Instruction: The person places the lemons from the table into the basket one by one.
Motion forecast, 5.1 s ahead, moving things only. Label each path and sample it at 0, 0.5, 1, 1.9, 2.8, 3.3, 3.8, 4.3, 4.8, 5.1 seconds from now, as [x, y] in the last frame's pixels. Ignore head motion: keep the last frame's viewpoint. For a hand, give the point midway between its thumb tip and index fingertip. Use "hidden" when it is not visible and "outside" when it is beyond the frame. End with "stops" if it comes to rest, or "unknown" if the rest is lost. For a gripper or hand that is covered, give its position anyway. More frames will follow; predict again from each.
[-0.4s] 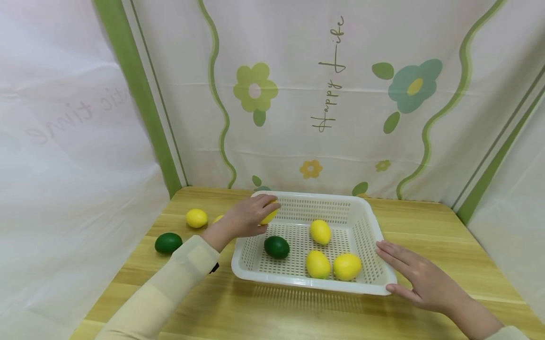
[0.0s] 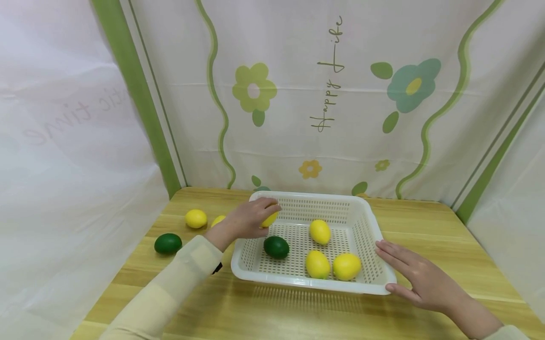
yellow lemon: [268, 217] [269, 222] [266, 225] [282, 231] stops
left hand: [274, 220] [274, 226] [274, 230] [267, 227] [245, 210] [229, 209] [226, 214] [227, 220] stops

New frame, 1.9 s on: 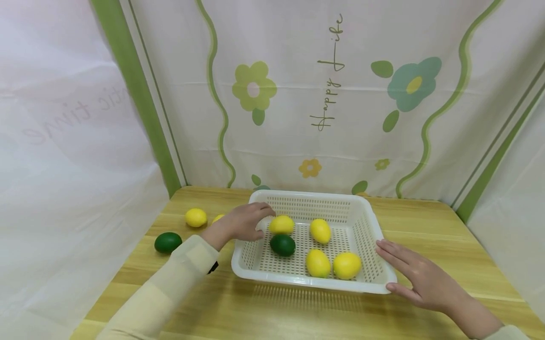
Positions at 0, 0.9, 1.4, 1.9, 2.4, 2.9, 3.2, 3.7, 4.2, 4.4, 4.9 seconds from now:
left hand: [268, 226] [245, 209] [230, 209] [226, 214] [227, 219] [228, 221] [228, 221] stops

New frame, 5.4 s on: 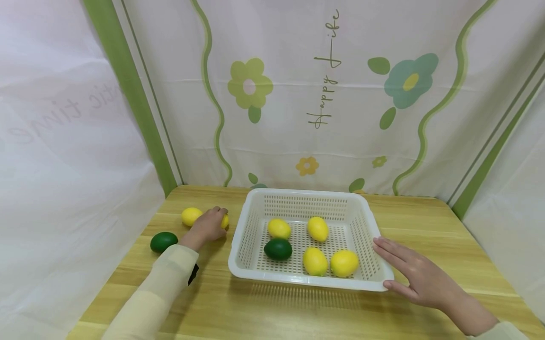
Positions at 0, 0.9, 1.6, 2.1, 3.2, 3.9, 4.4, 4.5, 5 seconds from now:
yellow lemon: [220, 222] [220, 212] [223, 201] [231, 200] [258, 205] [268, 215] [269, 222] stops
left hand: [224, 223] [221, 208] [229, 198] [235, 199] [263, 206] [272, 219] [273, 223] stops

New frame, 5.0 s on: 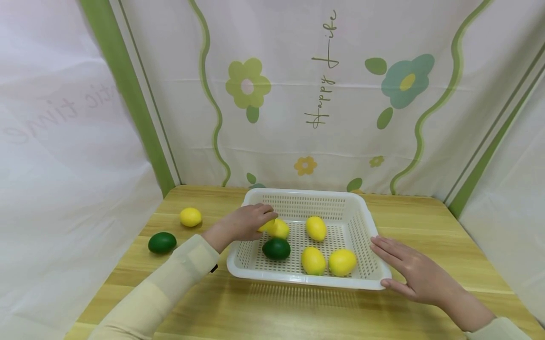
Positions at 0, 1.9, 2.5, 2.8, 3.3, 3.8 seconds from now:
left hand: [269, 226] [264, 222] [249, 214] [240, 214] [219, 215] [198, 220]

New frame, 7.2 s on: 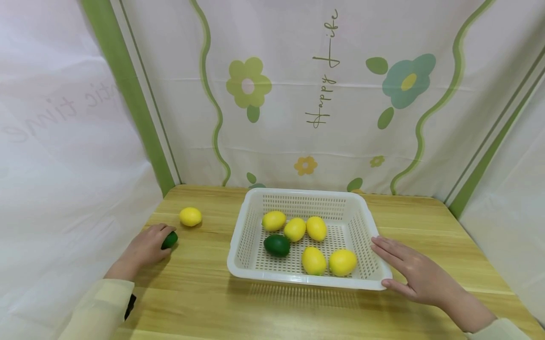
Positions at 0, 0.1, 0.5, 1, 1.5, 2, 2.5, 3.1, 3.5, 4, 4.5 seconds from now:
dark green lemon: [166, 240] [166, 239] [167, 233] [171, 227] [179, 222] [189, 217] [201, 214] [216, 211] [226, 211] [240, 213] [253, 218]
left hand: [170, 241] [170, 240] [170, 234] [175, 225] [183, 222] [195, 218] [206, 214] [220, 214] [230, 213] [245, 216] [259, 221]

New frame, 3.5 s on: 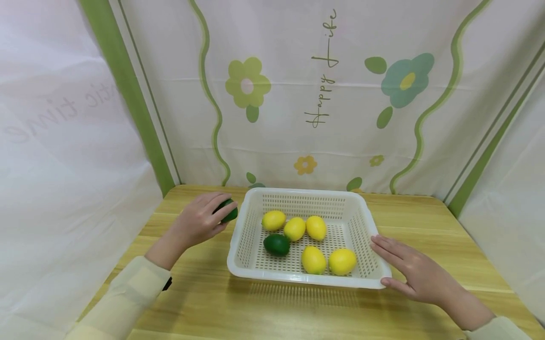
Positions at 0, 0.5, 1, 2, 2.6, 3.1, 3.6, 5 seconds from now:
dark green lemon: [226, 211] [240, 213] [252, 217] [262, 222] [264, 223] [264, 225] [264, 232] [263, 230]
left hand: [230, 213] [245, 215] [258, 220] [268, 227] [270, 228] [270, 231] [268, 227] [255, 219]

